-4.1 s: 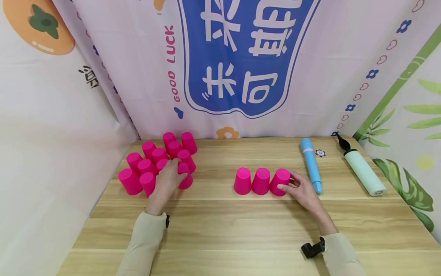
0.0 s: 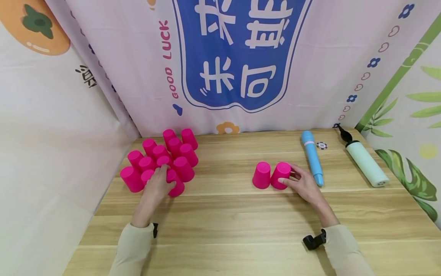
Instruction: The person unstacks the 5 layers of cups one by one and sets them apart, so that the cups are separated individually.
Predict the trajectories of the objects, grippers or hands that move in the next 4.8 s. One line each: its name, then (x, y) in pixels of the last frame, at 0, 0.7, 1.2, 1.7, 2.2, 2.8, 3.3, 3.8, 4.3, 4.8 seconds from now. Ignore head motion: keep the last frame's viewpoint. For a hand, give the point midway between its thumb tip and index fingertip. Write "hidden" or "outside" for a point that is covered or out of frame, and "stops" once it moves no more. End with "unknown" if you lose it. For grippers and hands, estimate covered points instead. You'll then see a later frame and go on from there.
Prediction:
pink plastic cup: (262, 175) (262, 175) (262, 175) (262, 175) (247, 184) (198, 185) (145, 182) (132, 195) (136, 197) (137, 196)
left hand: (167, 175) (187, 171) (253, 170) (258, 169) (243, 177) (191, 177) (138, 177) (122, 188) (128, 190) (126, 191)

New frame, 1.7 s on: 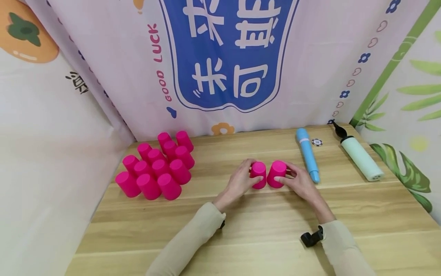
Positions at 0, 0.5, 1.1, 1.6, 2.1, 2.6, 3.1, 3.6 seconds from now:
pink plastic cup: (258, 175) (243, 184) (193, 187) (139, 187) (127, 200) (132, 202) stops
pink plastic cup: (276, 174) (277, 173) (276, 173) (277, 173) (276, 173) (276, 173) (276, 174) (228, 185)
left hand: (253, 169) (238, 177) (185, 180) (132, 182) (117, 194) (123, 195) stops
right hand: (271, 169) (271, 169) (271, 169) (271, 169) (271, 169) (271, 169) (271, 169) (221, 180)

